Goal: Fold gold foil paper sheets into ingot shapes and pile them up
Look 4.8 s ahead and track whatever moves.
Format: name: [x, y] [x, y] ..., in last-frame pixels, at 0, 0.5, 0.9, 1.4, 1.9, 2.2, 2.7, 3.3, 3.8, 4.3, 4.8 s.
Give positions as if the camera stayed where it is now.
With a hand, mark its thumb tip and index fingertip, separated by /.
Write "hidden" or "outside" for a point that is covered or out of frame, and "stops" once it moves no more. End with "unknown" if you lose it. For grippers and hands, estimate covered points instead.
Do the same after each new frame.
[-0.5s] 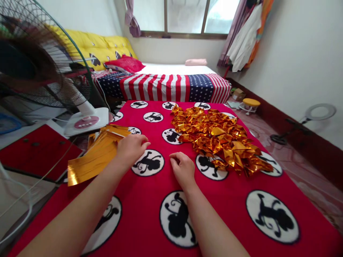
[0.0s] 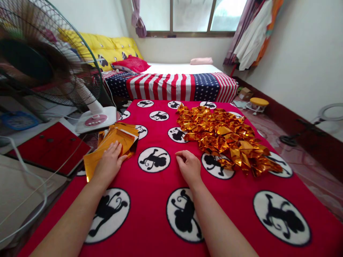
gold foil paper sheet: [99, 160] [123, 145] [163, 145] [164, 178] [166, 158] [166, 160] [170, 153] stops
left hand: [126, 154]/[123, 144] [124, 139]/[126, 137] [147, 139]/[158, 136] [167, 166]/[170, 147] [162, 158]/[163, 152] [165, 163]/[167, 156] [168, 160]/[169, 161] [164, 154]/[166, 153] [165, 154]/[166, 154] [163, 152]/[168, 156] [166, 155]/[165, 156]
right hand: [179, 157]/[176, 156] [177, 155]/[175, 155] [175, 154]/[178, 145] [178, 164]/[173, 148] [180, 162]/[173, 147] [177, 166]/[167, 163] [177, 154]/[176, 150] [175, 156]/[174, 153] [173, 161]/[173, 158] [177, 154]/[175, 154] [179, 152]/[179, 154]

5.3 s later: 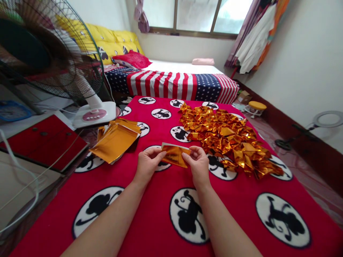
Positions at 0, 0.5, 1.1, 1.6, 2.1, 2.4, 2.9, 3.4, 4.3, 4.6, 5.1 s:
gold foil paper sheet: [175, 155] [175, 155] [175, 155] [175, 156] [175, 156] [175, 157] [173, 161] stops
left hand: [168, 152]/[166, 151] [167, 153]/[161, 144] [167, 153]/[163, 147] [167, 153]/[163, 147] [166, 152]/[163, 146] [166, 152]/[162, 147] [163, 158]/[165, 150] [164, 158]/[169, 162] [165, 167]/[169, 161] stops
right hand: [183, 153]/[190, 150] [186, 151]/[187, 151] [186, 150]/[187, 152] [187, 150]/[186, 152] [186, 151]/[186, 152] [185, 151]/[185, 153] [183, 156]/[182, 159] [183, 157]/[183, 157] [178, 168]/[178, 159] [190, 169]/[182, 161] [140, 167]/[162, 146]

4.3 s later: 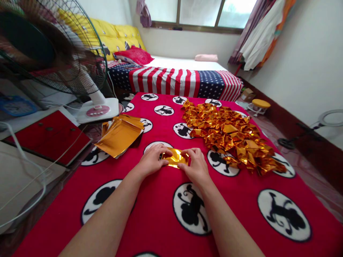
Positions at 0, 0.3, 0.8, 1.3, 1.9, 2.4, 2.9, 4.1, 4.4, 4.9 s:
gold foil paper sheet: [175, 158] [175, 158] [176, 157] [176, 158] [173, 156] [177, 159] [177, 158] [180, 150] [177, 153] [179, 155]
left hand: [168, 162]/[172, 156] [169, 162]/[173, 156] [168, 159]/[171, 155] [168, 162]/[172, 156] [200, 173]/[200, 153] [173, 159]/[175, 146] [171, 158]/[176, 146] [167, 153]/[169, 138] [173, 155]/[172, 150] [172, 151]/[169, 153]
right hand: [181, 163]/[181, 155] [193, 165]/[185, 157] [144, 161]/[165, 141] [171, 175]/[184, 155] [177, 178]/[179, 157] [175, 174]/[184, 155] [147, 166]/[164, 145] [187, 156]/[183, 150] [186, 155]/[181, 155] [187, 154]/[182, 155]

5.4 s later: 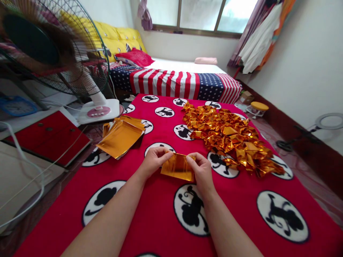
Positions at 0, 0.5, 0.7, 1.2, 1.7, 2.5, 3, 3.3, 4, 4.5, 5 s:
gold foil paper sheet: [178, 166] [175, 178] [176, 176] [179, 174] [179, 175] [176, 178] [177, 174] [176, 172] [178, 155] [178, 152] [176, 150]
left hand: [175, 154]/[172, 157] [176, 164]/[176, 166] [175, 163]/[173, 165] [172, 162]/[171, 164] [171, 162]/[172, 164] [179, 162]/[179, 163] [171, 161]/[171, 165] [167, 158]/[169, 161] [168, 150]/[167, 144] [170, 153]/[168, 139] [164, 148]/[160, 145]
right hand: [187, 157]/[187, 161] [180, 163]/[181, 167] [183, 162]/[184, 167] [186, 161]/[185, 162] [184, 164]/[183, 166] [185, 166]/[186, 168] [188, 164]/[188, 166] [188, 162]/[188, 164] [194, 154]/[193, 156] [193, 153]/[193, 153] [192, 153]/[192, 153]

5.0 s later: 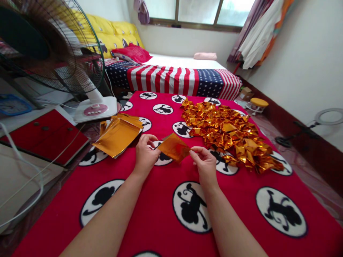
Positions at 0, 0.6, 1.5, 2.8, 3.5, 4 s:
gold foil paper sheet: [174, 148] [179, 140] [173, 140] [174, 151] stops
left hand: [162, 146]/[158, 142] [171, 145]/[176, 146] [166, 151]/[172, 148] [166, 166]/[168, 164] [163, 157]/[161, 162] [161, 157]/[160, 163]
right hand: [191, 151]/[191, 151] [186, 152]/[187, 154] [185, 158]/[181, 145] [187, 163]/[186, 167] [189, 158]/[188, 163] [187, 159]/[188, 164]

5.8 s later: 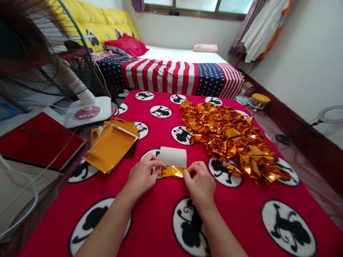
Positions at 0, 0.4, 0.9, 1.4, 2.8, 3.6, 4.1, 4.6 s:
gold foil paper sheet: [173, 162] [173, 162] [173, 162] [174, 163] [172, 152] [177, 150] [180, 151] [155, 144]
left hand: [157, 170]/[164, 169] [173, 169]/[166, 169] [173, 172]/[165, 169] [166, 166]/[164, 168] [169, 167]/[168, 165] [168, 164]/[163, 174] [172, 164]/[166, 174] [149, 155]/[147, 164]
right hand: [188, 170]/[189, 174] [189, 170]/[188, 174] [189, 169]/[189, 170] [146, 191]/[169, 159] [173, 161]/[175, 161] [181, 158]/[184, 159] [175, 162]/[180, 172] [193, 157]/[197, 167]

